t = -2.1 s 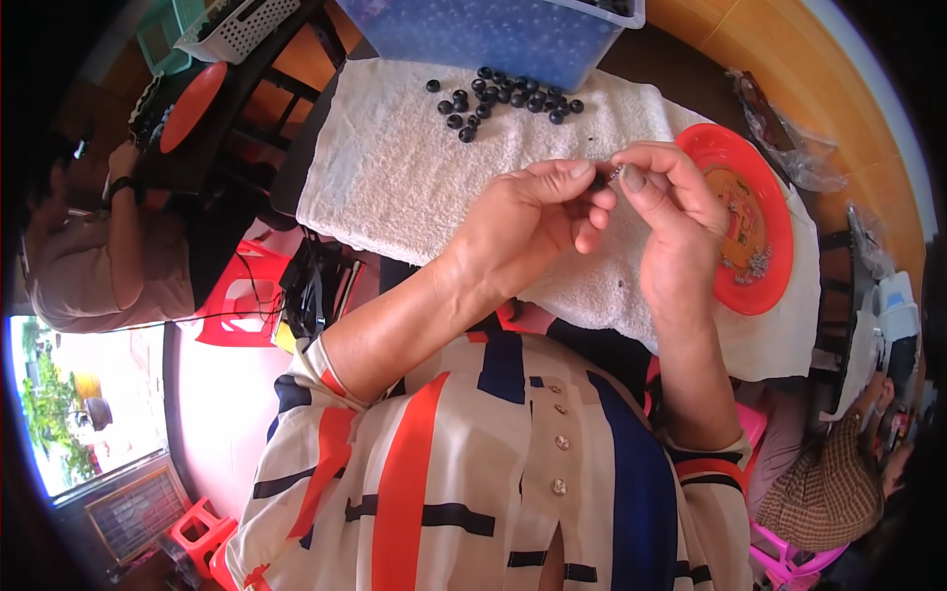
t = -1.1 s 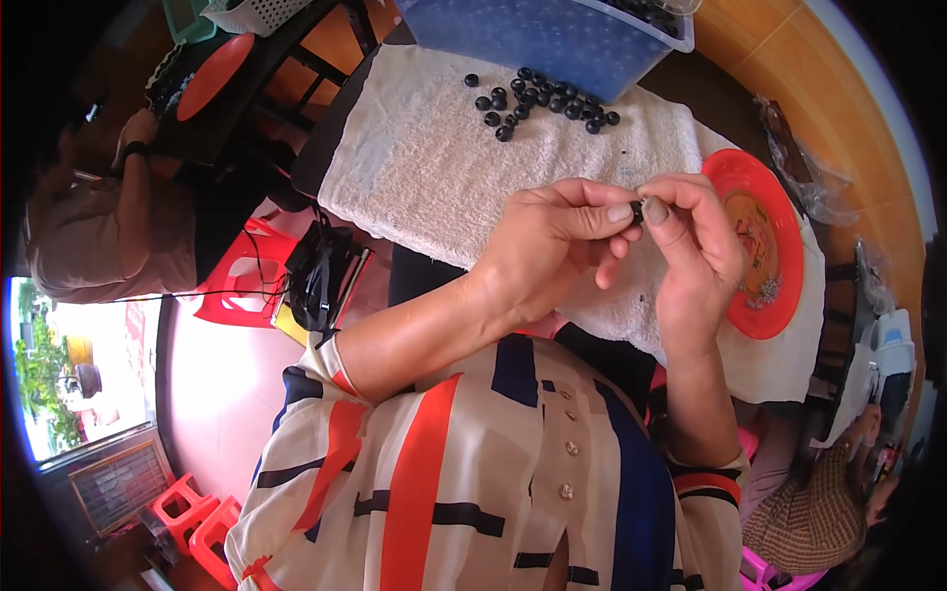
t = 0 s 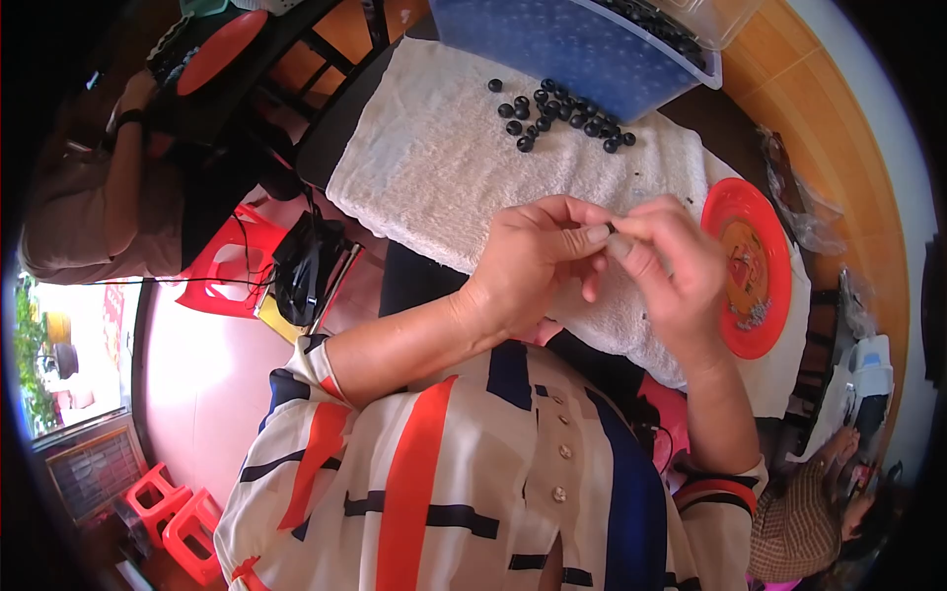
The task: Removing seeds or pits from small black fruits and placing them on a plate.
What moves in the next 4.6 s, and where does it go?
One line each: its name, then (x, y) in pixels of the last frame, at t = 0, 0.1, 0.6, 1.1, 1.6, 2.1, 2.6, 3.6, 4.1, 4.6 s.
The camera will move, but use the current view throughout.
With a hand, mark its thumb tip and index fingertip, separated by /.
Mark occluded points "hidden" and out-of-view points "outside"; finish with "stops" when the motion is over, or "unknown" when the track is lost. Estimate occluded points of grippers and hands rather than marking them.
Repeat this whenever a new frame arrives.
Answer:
round black bead: (610, 229) (611, 237) (623, 269) (621, 266) (613, 246) (640, 240) (645, 234) (648, 242) (658, 248) (658, 262)
small black plug: hidden hidden hidden hidden (615, 188) (654, 236) (656, 235) (655, 239) hidden hidden
left hand: (596, 225)/(605, 223) (601, 234)/(609, 229) (616, 271)/(619, 263) (612, 271)/(620, 260) (608, 245)/(614, 241) (629, 234)/(637, 231) (632, 230)/(641, 223) (630, 231)/(640, 234) (636, 236)/(646, 234) (634, 231)/(645, 241)
right hand: (627, 231)/(627, 219) (630, 184)/(621, 176) (542, 123)/(529, 122) (546, 131)/(533, 126) (636, 193)/(621, 176) (671, 246)/(664, 231) (666, 248)/(665, 223) (667, 254)/(671, 229) (649, 256)/(672, 234) (651, 264)/(668, 254)

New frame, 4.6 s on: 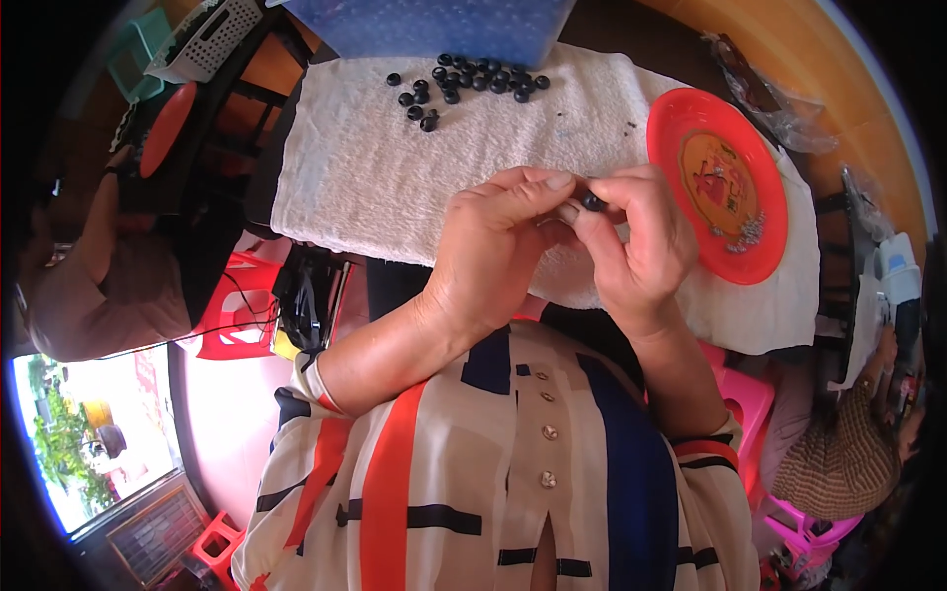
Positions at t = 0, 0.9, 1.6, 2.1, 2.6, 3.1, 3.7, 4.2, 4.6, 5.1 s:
round black bead: (428, 124) (428, 124) (428, 124) (428, 124) (428, 124) (433, 126) (486, 148) (547, 184) stops
tiny metal spring: hidden hidden hidden hidden (616, 186) (615, 185) (596, 190) (558, 172) (553, 172) (550, 176)
left hand: (553, 175)/(574, 183) outside (558, 136)/(560, 127) (618, 151)/(618, 166) (588, 190)/(584, 203) (414, 129)/(427, 115) (478, 155)/(490, 137) (535, 185)/(543, 171) (529, 195)/(531, 182) (529, 184)/(539, 173)
right hand: (589, 205)/(598, 189) (702, 210)/(703, 197) (677, 175)/(672, 166) (635, 175)/(628, 152) (619, 192)/(625, 180) (620, 186)/(620, 177) (606, 191)/(605, 179) (568, 175)/(570, 166) stops

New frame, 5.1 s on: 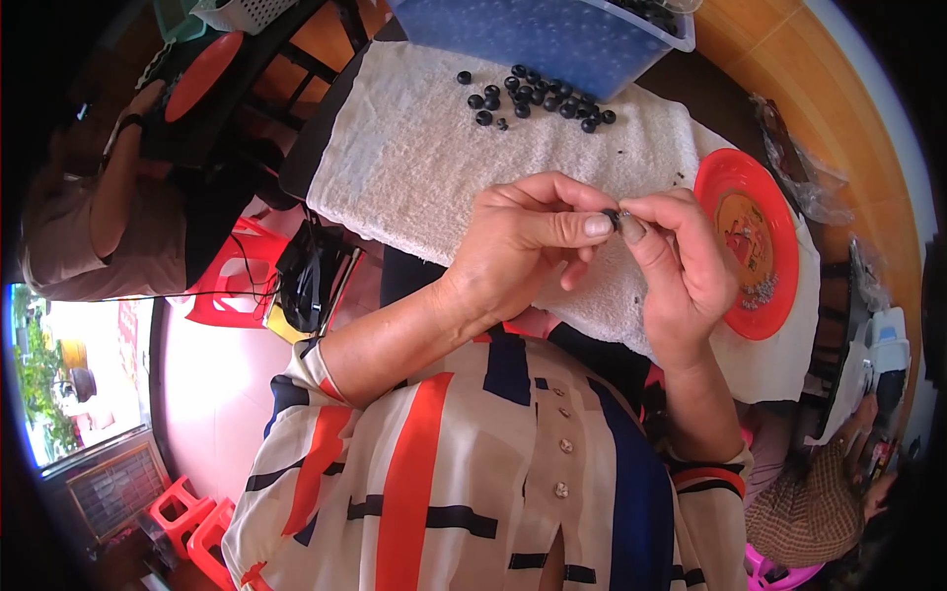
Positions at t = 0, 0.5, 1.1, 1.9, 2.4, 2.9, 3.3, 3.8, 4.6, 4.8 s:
round black bead: (610, 219) (574, 220) (586, 248) (631, 222) (648, 237) (660, 255) (662, 235) hidden hidden hidden
small black plug: (502, 123) (502, 123) (553, 151) (643, 213) (654, 228) hidden hidden hidden hidden hidden
left hand: (596, 215)/(604, 206) (563, 216)/(568, 211) (578, 252)/(579, 244) (620, 221)/(623, 219) (627, 231)/(639, 229) (629, 222)/(641, 236) (649, 235)/(644, 226) outside (475, 130)/(470, 120) (498, 129)/(503, 120)
right hand: (634, 218)/(637, 207) (597, 179)/(587, 166) (519, 121)/(518, 119) (651, 221)/(652, 207) (649, 251)/(668, 223) (656, 260)/(675, 244) (651, 251)/(677, 224) (707, 260)/(719, 245) (728, 266)/(735, 257) (671, 237)/(671, 231)

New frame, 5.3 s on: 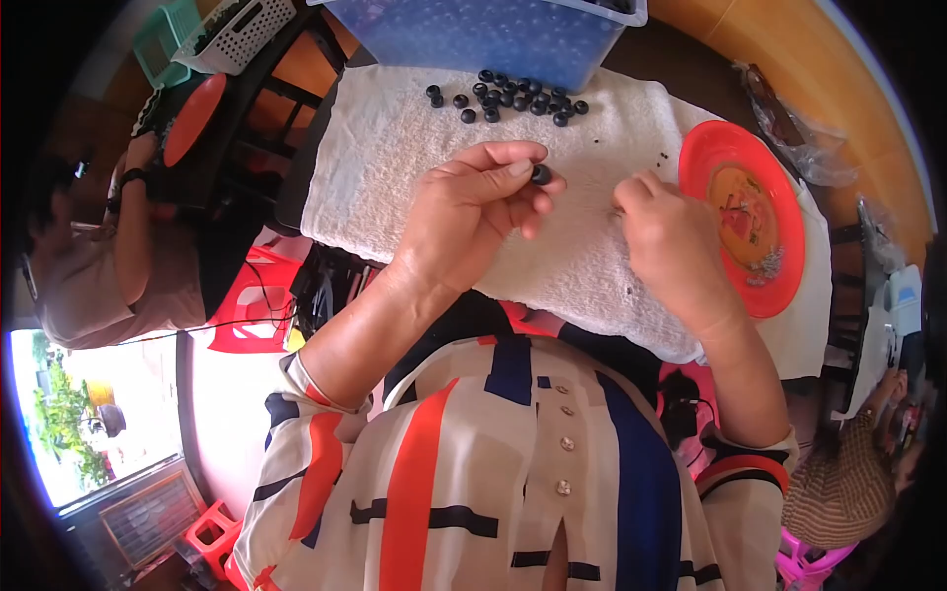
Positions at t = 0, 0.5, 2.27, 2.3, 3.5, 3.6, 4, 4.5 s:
round black bead: (540, 174) (604, 185) (554, 188) (553, 189) (575, 189) (579, 193) (583, 196) (579, 185)
left hand: (517, 160)/(538, 155) (581, 174)/(594, 165) (548, 188)/(567, 182) (548, 189)/(567, 182) (562, 191)/(574, 183) (564, 194)/(576, 186) (571, 195)/(579, 191) (566, 188)/(577, 181)
right hand: (631, 210)/(629, 207) (633, 200)/(630, 185) (586, 116)/(575, 116) (586, 117)/(577, 118) (595, 182)/(585, 168) (596, 187)/(587, 171) (597, 188)/(592, 178) (599, 197)/(593, 169)

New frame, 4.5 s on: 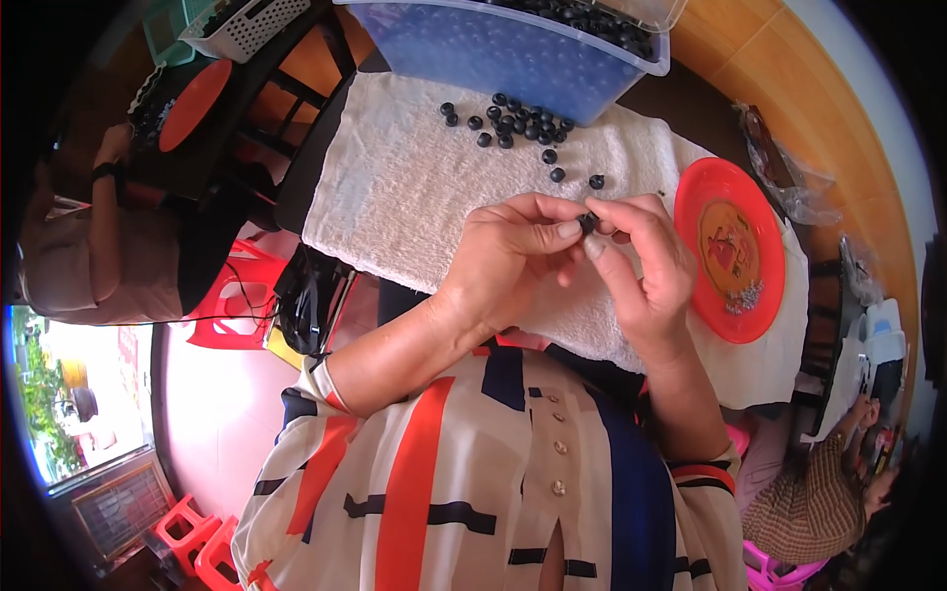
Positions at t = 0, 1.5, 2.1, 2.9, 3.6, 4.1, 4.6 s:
left hand: (571, 221)/(580, 215) (562, 23)/(552, 7) (483, 136)/(483, 121) (480, 150)/(487, 142) (487, 131)/(489, 120) (563, 255)/(561, 250) (483, 159)/(506, 138)
right hand: (601, 234)/(600, 207) (614, 232)/(637, 198) (626, 240)/(631, 215) (617, 245)/(623, 222) (620, 235)/(622, 217) (577, 145)/(553, 129) (574, 132)/(560, 122)

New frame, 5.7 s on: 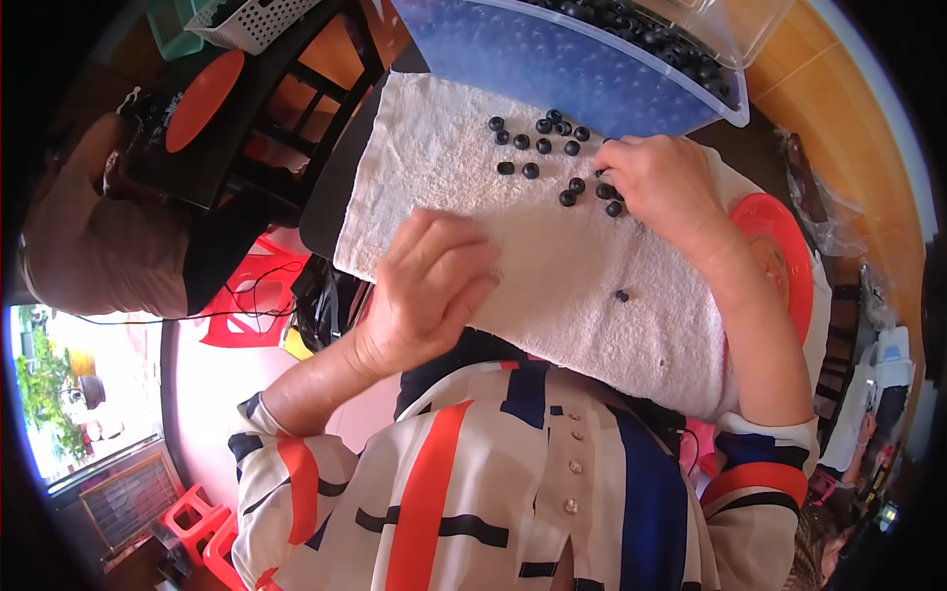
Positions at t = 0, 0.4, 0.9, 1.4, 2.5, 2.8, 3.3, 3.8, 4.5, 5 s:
small black plug: hidden hidden (649, 277) (642, 289) hidden hidden (648, 292) (662, 298) stops
left hand: (483, 281)/(492, 252) (494, 300)/(503, 284) (499, 302)/(506, 285) (468, 179)/(478, 164) (553, 255)/(563, 242) (513, 237)/(518, 215) (536, 195)/(544, 147) (486, 204)/(494, 179) (628, 243)/(635, 240) (636, 212)/(653, 210)
right hand: (619, 165)/(609, 163) (617, 162)/(608, 162) (665, 282)/(662, 271) (661, 297)/(659, 293) (665, 302)/(665, 297) (667, 294)/(662, 285) (668, 295)/(658, 282) (678, 301)/(672, 295) (764, 289)/(767, 284) (788, 300)/(789, 292)

